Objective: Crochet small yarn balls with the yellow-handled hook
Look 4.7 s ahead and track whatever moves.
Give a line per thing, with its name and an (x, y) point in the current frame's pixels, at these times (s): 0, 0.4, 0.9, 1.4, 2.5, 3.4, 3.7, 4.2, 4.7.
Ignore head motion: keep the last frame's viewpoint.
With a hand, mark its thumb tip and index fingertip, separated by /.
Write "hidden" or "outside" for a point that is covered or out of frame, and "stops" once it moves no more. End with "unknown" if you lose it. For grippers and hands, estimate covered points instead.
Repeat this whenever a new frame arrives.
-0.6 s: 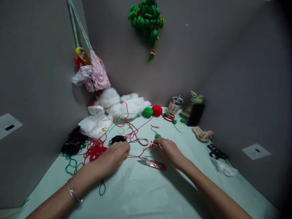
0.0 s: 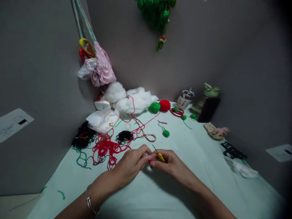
yellow-handled crochet hook: (161, 157) (165, 153) (159, 159) (154, 161) hidden (162, 156) (165, 153) (159, 160) (163, 150)
tangled red yarn: (105, 149) (107, 146) (104, 139) (119, 152) (141, 170) (145, 167) (152, 161) (123, 149) (118, 146)
left hand: (153, 156)/(152, 161) (152, 164)/(151, 166) (128, 149)/(124, 150) (124, 147)/(121, 154) (128, 118)/(123, 100) unknown
right hand: (149, 163)/(150, 165) (153, 156)/(156, 159) (154, 164)/(148, 162) (154, 165)/(146, 163) (150, 165)/(149, 169) (153, 162)/(154, 162) (157, 157)/(157, 158) (152, 162)/(156, 169) (155, 150)/(154, 155)

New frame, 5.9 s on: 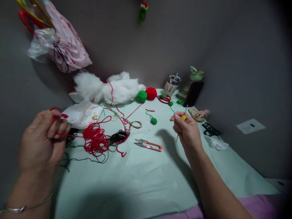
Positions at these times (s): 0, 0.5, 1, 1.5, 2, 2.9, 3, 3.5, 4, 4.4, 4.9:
yellow-handled crochet hook: (183, 118) (156, 145) (163, 131) (153, 144) (155, 147) (154, 141) (154, 141) (153, 143) (168, 128) (153, 144) (152, 145)
tangled red yarn: (96, 139) (103, 147) (96, 139) (95, 139) (95, 138) (96, 138) stops
left hand: (61, 109)/(69, 120) (104, 129)/(109, 134) (83, 117)/(85, 108) (134, 143)/(135, 147) (129, 139)/(130, 144) (135, 141)/(135, 145) (136, 143)/(137, 147) (139, 147)/(139, 150) (134, 147)/(135, 153) (138, 147)/(138, 152) (139, 148)/(137, 150)
right hand: (172, 115)/(174, 116) (144, 149)/(143, 154) (154, 130)/(153, 139) (144, 145)/(141, 150) (144, 151)/(144, 157) (142, 144)/(141, 146) (142, 143)/(141, 146) (141, 145)/(140, 147) (156, 129)/(157, 133) (141, 148)/(141, 150) (140, 149)/(144, 151)

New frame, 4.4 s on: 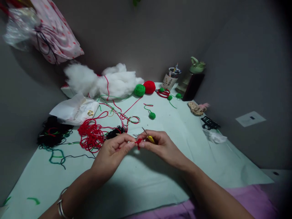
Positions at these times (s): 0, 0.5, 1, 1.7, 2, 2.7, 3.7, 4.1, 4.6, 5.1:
yellow-handled crochet hook: (151, 139) (150, 140) (149, 141) (149, 138) (149, 137) (149, 141) (151, 141) (152, 140) (151, 142) (151, 146)
left hand: (135, 142)/(135, 148) (136, 143)/(135, 145) (137, 149)/(135, 149) (138, 147)/(134, 147) (136, 142)/(133, 145) (137, 140)/(134, 144) (138, 144)/(134, 145) (134, 140)/(131, 143) (136, 142)/(134, 142) (134, 136)/(132, 141)
right hand: (138, 143)/(138, 145) (137, 145)/(141, 146) (140, 147)/(142, 147) (139, 145)/(142, 146) (138, 145)/(140, 144) (135, 148)/(139, 145) (134, 148)/(139, 147) (138, 143)/(140, 147) (139, 143)/(140, 146) (137, 147)/(137, 153)

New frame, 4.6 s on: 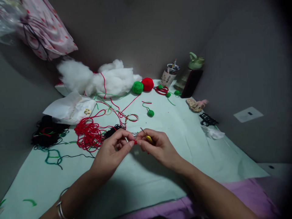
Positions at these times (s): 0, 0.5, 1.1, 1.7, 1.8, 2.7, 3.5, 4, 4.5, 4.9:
yellow-handled crochet hook: (149, 139) (150, 144) (148, 140) (148, 138) (149, 138) (148, 139) (150, 135) (149, 138) (166, 121) (169, 120)
tangled red yarn: (89, 134) (89, 134) (88, 134) (88, 134) (89, 134) (87, 134) (87, 134) (88, 134) (90, 135) (83, 132)
orange thread snips: hidden hidden hidden hidden hidden (135, 136) (135, 136) (135, 136) (135, 136) (142, 138)
left hand: (134, 140)/(133, 140) (132, 134)/(130, 139) (130, 137)/(130, 142) (136, 141)/(135, 143) (137, 141)/(135, 142) (125, 133)/(123, 133) (128, 131)/(131, 142) unknown
right hand: (137, 141)/(138, 144) (136, 145)/(135, 151) (136, 143)/(139, 147) (135, 142)/(140, 146) (135, 143)/(140, 147) (136, 144)/(141, 147) (139, 141)/(143, 143) (136, 145)/(141, 147) (155, 125)/(156, 128) (151, 141)/(147, 139)

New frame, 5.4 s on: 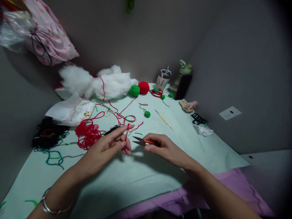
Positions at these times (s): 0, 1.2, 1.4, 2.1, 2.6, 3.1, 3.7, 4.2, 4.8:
yellow-handled crochet hook: (164, 120) (164, 120) (164, 120) (164, 120) (164, 120) (164, 120) (160, 117) (146, 129) (146, 129)
tangled red yarn: (88, 133) (89, 133) (89, 134) (96, 134) (91, 133) (90, 132) (91, 131) (88, 133) (88, 134)
orange thread snips: (146, 142) (157, 136) stops
left hand: (128, 141)/(133, 125) (127, 140)/(130, 134) (127, 138)/(129, 133) (133, 148)/(135, 145) (140, 160)/(148, 165) (132, 139)/(136, 139) (121, 126)/(129, 125) (121, 128)/(131, 124) (137, 141)/(144, 131)
right hand: (143, 147)/(143, 150) (136, 135)/(134, 133) (134, 138)/(132, 140) unknown

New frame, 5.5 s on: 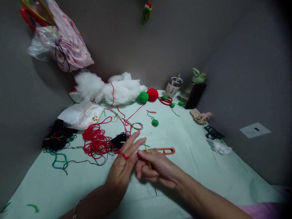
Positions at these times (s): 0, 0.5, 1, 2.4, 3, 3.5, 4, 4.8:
yellow-handled crochet hook: (150, 165) (160, 139) (152, 151) (160, 137) (172, 153) (166, 175) (168, 177) (162, 141)
left hand: (136, 151)/(146, 139) (138, 156)/(148, 143) (138, 154)/(143, 151) (138, 146)/(135, 146) (136, 141)/(130, 138) (140, 148)/(136, 141) (140, 149)/(138, 142) (140, 148)/(138, 144)
right hand: (136, 149)/(134, 164) (149, 138)/(149, 142) (137, 159)/(139, 160) (151, 137)/(146, 144) (151, 152)/(149, 153) (150, 161)/(140, 154) (151, 167)/(140, 157) (152, 142)/(146, 140)

